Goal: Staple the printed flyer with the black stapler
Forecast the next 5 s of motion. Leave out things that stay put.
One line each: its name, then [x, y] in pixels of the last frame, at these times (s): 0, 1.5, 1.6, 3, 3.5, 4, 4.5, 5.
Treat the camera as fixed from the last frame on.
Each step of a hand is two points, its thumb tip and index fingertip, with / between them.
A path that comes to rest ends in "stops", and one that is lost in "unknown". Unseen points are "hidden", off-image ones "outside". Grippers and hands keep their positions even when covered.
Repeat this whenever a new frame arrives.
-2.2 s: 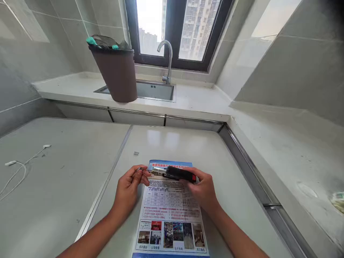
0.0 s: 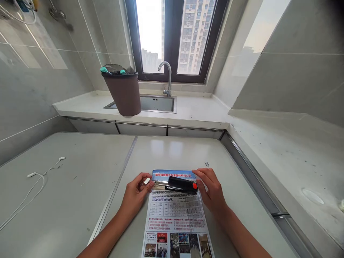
black stapler: [182, 185] [178, 190] [178, 190] [187, 187] [206, 174] [204, 183] [201, 209] [194, 218]
printed flyer: [176, 214] [176, 214] [176, 214] [177, 220] [176, 223] [164, 213] [161, 215] [161, 215]
left hand: [153, 181]/[153, 181] [164, 193]/[167, 189] [164, 193]/[167, 189] [160, 185]/[163, 182] [152, 180]/[157, 179] [142, 173]/[146, 173] stops
right hand: [197, 181]/[191, 173] [186, 193]/[180, 187] [186, 193]/[180, 187] [185, 189]/[184, 180] [205, 174]/[206, 169] [203, 185]/[202, 178] [194, 222]/[194, 213] [192, 229]/[177, 214]

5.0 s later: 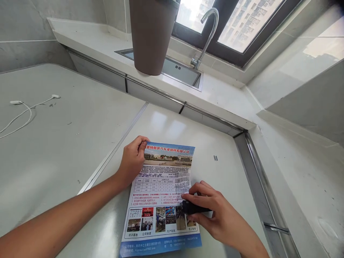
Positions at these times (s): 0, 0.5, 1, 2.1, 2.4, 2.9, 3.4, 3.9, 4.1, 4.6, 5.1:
black stapler: [196, 206] [194, 206] [195, 206] [195, 208] [190, 207] [191, 202] [190, 201] [191, 206] [193, 208] [187, 208] [195, 211]
left hand: [147, 142]/[150, 145] [147, 142]/[150, 145] [146, 143]/[150, 146] [146, 142]/[151, 146] [146, 143]/[151, 146] [147, 142]/[152, 144] [154, 148]/[156, 141] [177, 210]/[181, 205] [176, 211]/[179, 201] [175, 212]/[179, 202] [171, 213]/[175, 187]
right hand: [190, 215]/[178, 197] [189, 214]/[180, 206] [190, 211]/[182, 207] [187, 212]/[180, 208] [189, 209]/[180, 207] [191, 210]/[182, 208] [191, 211]/[186, 211] [190, 210]/[182, 210] [191, 211]/[184, 212] [187, 210]/[181, 212] [174, 211]/[174, 196]

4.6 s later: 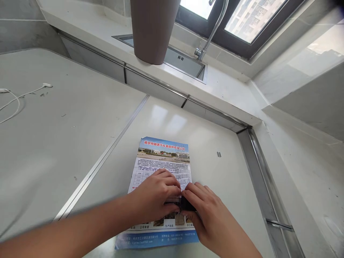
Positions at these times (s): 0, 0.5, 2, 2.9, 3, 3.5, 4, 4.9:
black stapler: [189, 205] [197, 207] [224, 188] [206, 189] [212, 191] [217, 201] stops
printed flyer: [161, 186] [161, 186] [159, 184] [202, 200] [208, 202] [209, 199] stops
left hand: [178, 210]/[182, 200] [174, 211]/[178, 184] [178, 194]/[175, 186] [138, 133]/[124, 146] [140, 136]/[125, 148] [151, 160]/[135, 159] [147, 190]/[142, 176] [138, 183]/[138, 170]
right hand: [191, 208]/[184, 210] [177, 209]/[176, 193] [232, 200]/[234, 190] [218, 203]/[213, 190] [223, 206]/[218, 193] [248, 159]/[244, 172] [212, 167]/[213, 173] [210, 165]/[216, 151]

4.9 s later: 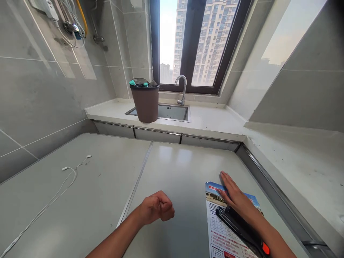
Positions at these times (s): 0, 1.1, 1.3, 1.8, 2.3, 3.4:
black stapler: [243, 230] [157, 211] stops
printed flyer: [236, 231] [157, 223] stops
left hand: [159, 213]/[157, 204] [124, 176]/[123, 178] [125, 176]/[123, 178] [129, 176]/[125, 178] [131, 178]/[127, 178] [135, 183]/[129, 181]
right hand: [220, 189]/[220, 174] [156, 179]/[152, 166] [176, 177]/[175, 179] [247, 201]/[249, 211] [248, 201]/[250, 211] [249, 201]/[252, 214]

